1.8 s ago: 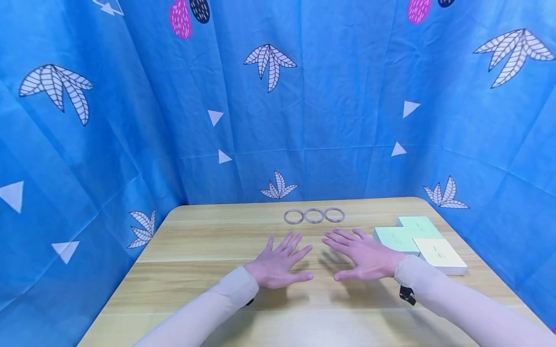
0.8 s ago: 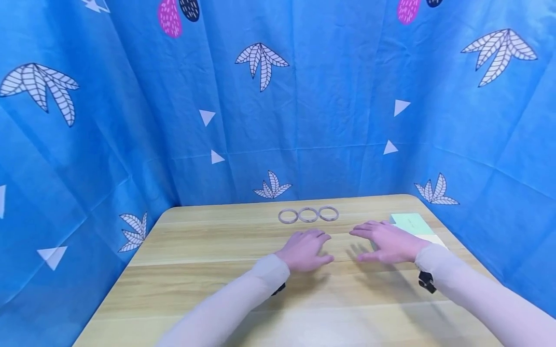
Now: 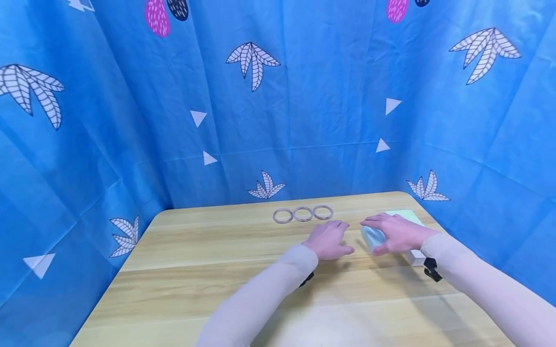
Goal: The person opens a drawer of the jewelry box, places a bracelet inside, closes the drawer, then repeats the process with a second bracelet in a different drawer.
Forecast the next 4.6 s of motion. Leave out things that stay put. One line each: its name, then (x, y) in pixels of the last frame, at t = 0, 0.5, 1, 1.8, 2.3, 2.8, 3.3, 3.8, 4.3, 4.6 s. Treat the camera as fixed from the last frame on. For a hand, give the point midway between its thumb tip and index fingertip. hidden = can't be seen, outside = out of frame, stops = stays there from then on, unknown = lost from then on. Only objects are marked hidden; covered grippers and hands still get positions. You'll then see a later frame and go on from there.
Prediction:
mint green jewelry box: (379, 241) (380, 237) (384, 237) (385, 236) (385, 237) (381, 237) (374, 237) (366, 236) (354, 235) (349, 235)
left hand: (349, 237) (362, 237) (369, 236) (373, 238) (374, 239) (370, 238) (364, 236) (356, 235) (345, 235) (339, 234)
right hand: (363, 239) (373, 236) (377, 235) (377, 236) (376, 237) (373, 236) (367, 235) (359, 235) (350, 234) (343, 234)

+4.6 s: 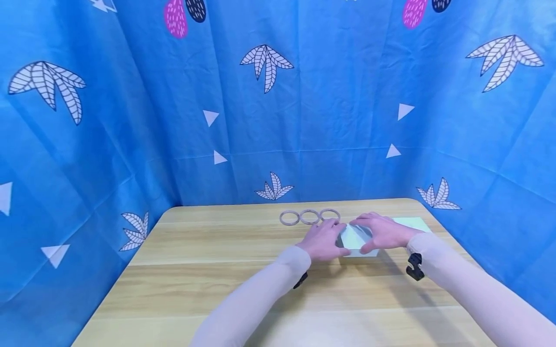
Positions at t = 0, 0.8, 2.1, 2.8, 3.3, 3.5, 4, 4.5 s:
mint green jewelry box: (358, 239) (339, 242) (307, 243) (292, 245) (282, 246) (279, 247) (273, 246) (270, 248)
left hand: (347, 238) (328, 241) (296, 242) (280, 244) (270, 246) (267, 246) (262, 247) (259, 248)
right hand: (351, 239) (332, 242) (301, 243) (286, 244) (276, 246) (273, 246) (267, 247) (264, 249)

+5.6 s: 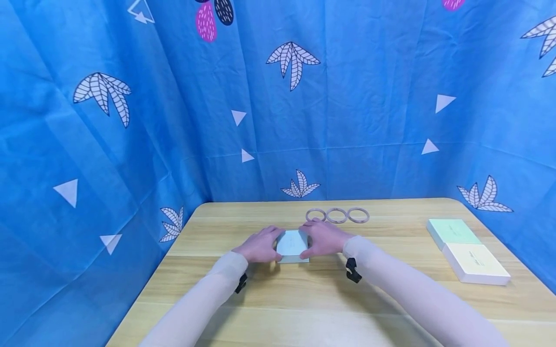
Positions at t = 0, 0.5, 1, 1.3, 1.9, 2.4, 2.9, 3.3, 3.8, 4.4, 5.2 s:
left hand: (281, 244) (288, 237) (289, 231) (287, 229) (280, 228) stops
right hand: (295, 245) (296, 245) (296, 245) (294, 244) (289, 242) (288, 241) (288, 243) (288, 242) (287, 241) (292, 233) (296, 242)

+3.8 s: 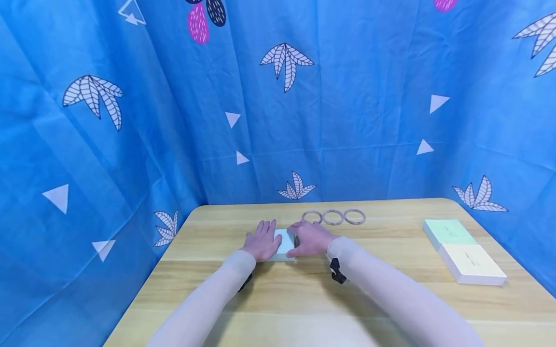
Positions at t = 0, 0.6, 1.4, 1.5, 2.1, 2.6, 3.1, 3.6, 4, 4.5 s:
right hand: (283, 243) (287, 235) (291, 244) (291, 244) (295, 245) (298, 246) (302, 246) (309, 246) (317, 247) (320, 246)

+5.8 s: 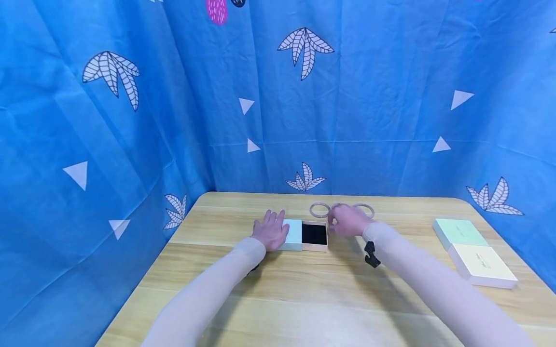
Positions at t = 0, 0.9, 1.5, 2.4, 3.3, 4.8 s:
right hand: (326, 228) (314, 214) (309, 210) stops

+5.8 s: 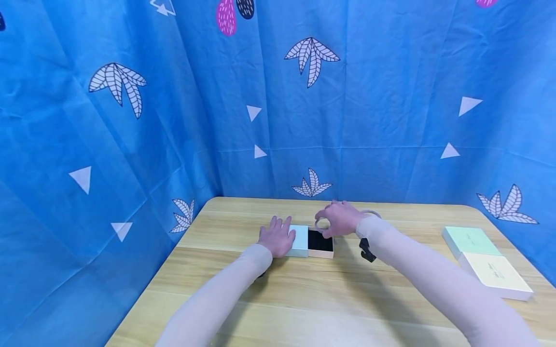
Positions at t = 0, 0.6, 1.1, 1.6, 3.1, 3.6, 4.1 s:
pale purple bangle bracelet: (325, 226) (325, 232) (323, 235) (320, 238) stops
right hand: (316, 230) (317, 238) (315, 240) (311, 241) (313, 239) (320, 238) (322, 237)

